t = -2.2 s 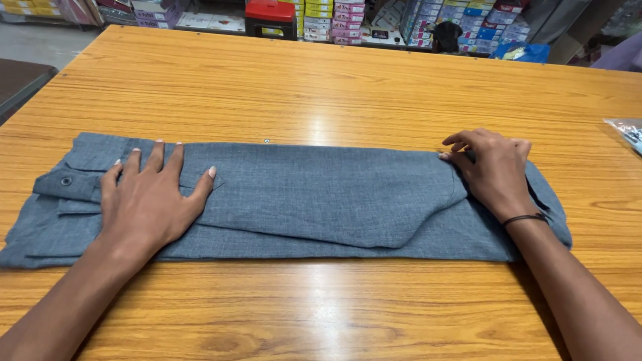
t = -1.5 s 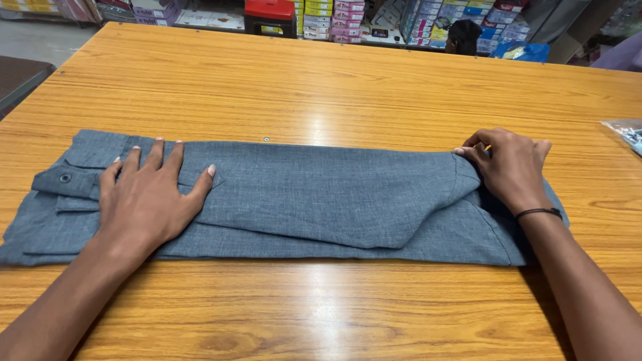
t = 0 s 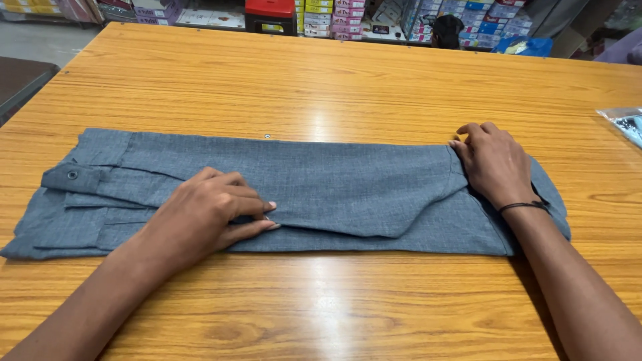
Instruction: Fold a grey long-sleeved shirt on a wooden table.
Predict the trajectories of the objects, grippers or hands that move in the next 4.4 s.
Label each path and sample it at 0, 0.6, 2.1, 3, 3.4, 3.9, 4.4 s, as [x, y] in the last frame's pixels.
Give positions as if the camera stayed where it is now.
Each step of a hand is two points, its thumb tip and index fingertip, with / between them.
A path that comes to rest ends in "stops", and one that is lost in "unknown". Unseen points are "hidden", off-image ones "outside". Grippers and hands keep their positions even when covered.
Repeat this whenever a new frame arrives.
grey long-sleeved shirt: [296, 196] [299, 194] [372, 212] [389, 185] [384, 186] [360, 192] [351, 182]
left hand: [270, 226]/[266, 213] [278, 225]/[277, 206] [288, 253]/[288, 224] [325, 327]/[337, 297] [322, 325]/[327, 292] [324, 302]/[337, 263] [276, 222]/[296, 198]
right hand: [453, 142]/[463, 139] [412, 156]/[417, 153] [423, 145]/[433, 140] [402, 173]/[409, 144] [398, 174]/[399, 150] [394, 184]/[383, 163] [389, 190]/[372, 165]

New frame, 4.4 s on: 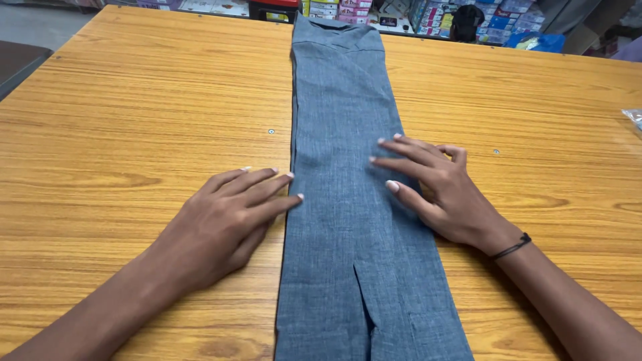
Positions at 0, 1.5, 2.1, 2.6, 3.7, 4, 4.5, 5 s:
grey long-sleeved shirt: [353, 180] [348, 170] [343, 159] [347, 163] stops
left hand: [274, 223]/[296, 198] [285, 255]/[282, 243] [263, 244]/[291, 236] [258, 254]/[293, 239] [292, 266]/[283, 247] [267, 259]/[287, 248] [269, 267]/[286, 256] [269, 264]/[274, 260]
right hand: [393, 191]/[375, 164] [398, 243]/[378, 237] [390, 248]/[374, 243] [375, 299]/[358, 285] [366, 298]/[358, 272] [372, 297]/[356, 277] [375, 281]/[353, 273] [374, 278]/[348, 273]

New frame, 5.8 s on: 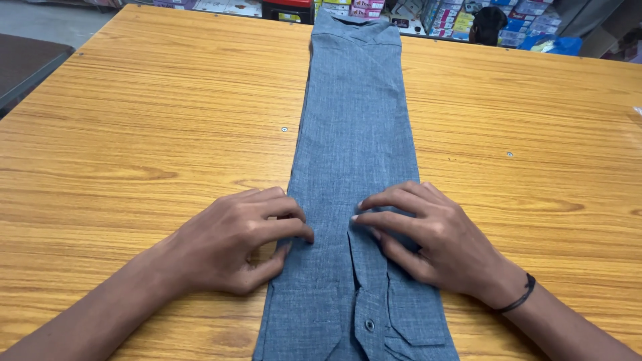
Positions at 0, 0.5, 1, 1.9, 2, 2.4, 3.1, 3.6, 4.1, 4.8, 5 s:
grey long-sleeved shirt: [355, 164] [355, 164] [354, 164] [342, 172] [341, 172] [344, 175] [342, 189] [352, 181] [349, 180] [349, 180] [342, 179]
left hand: [284, 251]/[302, 242] [274, 257]/[314, 237] [292, 279]/[331, 257] [281, 213]/[275, 218] [274, 197]/[257, 223] [280, 205]/[267, 235] [284, 210]/[305, 238] [276, 205]/[298, 176] [301, 216]/[280, 134] [291, 204]/[294, 147] [289, 201]/[285, 142]
right hand: [380, 235]/[361, 224] [384, 234]/[360, 225] [384, 236]/[357, 221] [458, 360]/[363, 229] outside/[372, 227] [391, 304]/[373, 197] [407, 298]/[378, 229] [412, 197]/[392, 193] [394, 205]/[394, 175] [411, 177]/[411, 154] [403, 187]/[424, 141]

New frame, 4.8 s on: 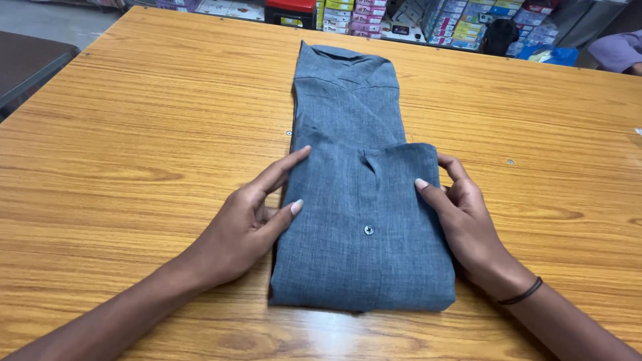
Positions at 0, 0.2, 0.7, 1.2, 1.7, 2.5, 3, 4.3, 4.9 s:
grey long-sleeved shirt: [357, 186] [351, 184] [345, 184] [348, 182] [348, 182] [348, 180] [348, 181] [347, 182] [344, 176]
left hand: [301, 208]/[305, 152] [299, 205]/[296, 147] [308, 223]/[316, 176] [320, 242]/[329, 197] [321, 238]/[336, 198] [319, 240]/[341, 185] [322, 241]/[336, 191] [296, 206]/[296, 159] [293, 204]/[292, 159]
right hand: [418, 184]/[418, 161] [410, 193]/[432, 149] [390, 227]/[367, 193] [384, 231]/[371, 181] [383, 232]/[371, 182] [385, 232]/[379, 190] [386, 226]/[374, 183] [383, 227]/[376, 173] [384, 208]/[404, 153]

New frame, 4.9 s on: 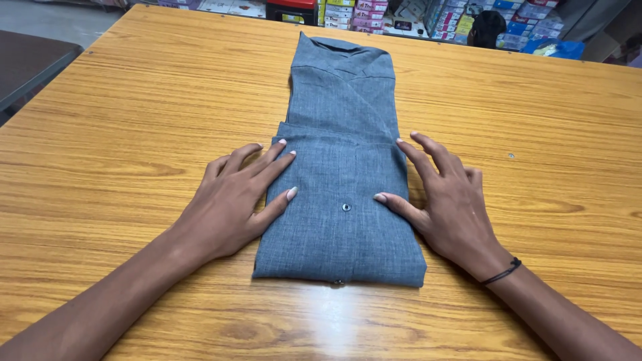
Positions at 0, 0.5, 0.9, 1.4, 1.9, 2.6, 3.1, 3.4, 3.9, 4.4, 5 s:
grey long-sleeved shirt: [340, 167] [343, 168] [339, 168] [339, 160] [334, 140] stops
left hand: [290, 196]/[289, 151] [291, 189]/[288, 145] [303, 221]/[314, 200] [328, 286]/[332, 266] [323, 252]/[333, 223] [300, 234]/[332, 211] [311, 226]/[333, 204] [313, 223]/[330, 205] [330, 238]/[339, 218] [330, 242]/[333, 224] [296, 206]/[312, 191]
right hand: [381, 199]/[400, 144] [397, 188]/[397, 169] [398, 243]/[375, 203] [370, 273]/[355, 218] [371, 249]/[359, 230] [373, 245]/[357, 226] [381, 238]/[365, 212] [365, 245]/[358, 210] [370, 240]/[351, 212] [373, 242]/[351, 220] [379, 222]/[363, 187]

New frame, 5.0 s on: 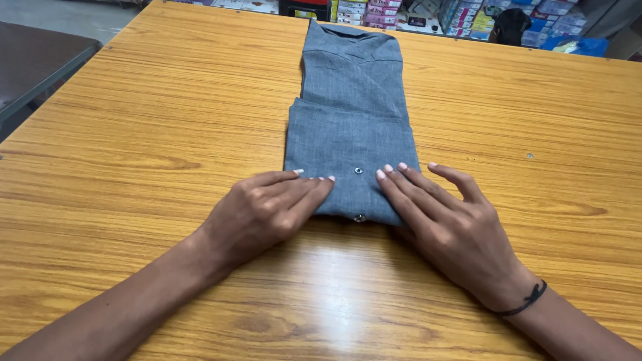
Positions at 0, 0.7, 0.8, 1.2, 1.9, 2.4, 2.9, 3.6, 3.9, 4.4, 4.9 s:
grey long-sleeved shirt: [352, 133] [354, 128] [354, 128] [352, 132] [354, 135] [351, 141] [355, 140] [354, 135] [353, 132] [360, 166] [361, 178]
left hand: [311, 198]/[327, 184] [287, 187]/[315, 174] [289, 182]/[316, 172] [318, 226]/[339, 189] [339, 233]/[349, 218] [339, 233]/[353, 223] [353, 241]/[357, 232] [335, 219]/[347, 209] [319, 210]/[335, 199] [318, 283]/[321, 236] [335, 241]/[348, 176]
right hand: [395, 216]/[380, 181] [413, 207]/[401, 172] [414, 204]/[399, 173] [393, 222]/[381, 191] [388, 240]/[369, 220] [381, 242]/[373, 225] [383, 248]/[376, 235] [387, 235]/[383, 216] [400, 221]/[390, 188] [423, 288]/[406, 251] [384, 250]/[364, 181]

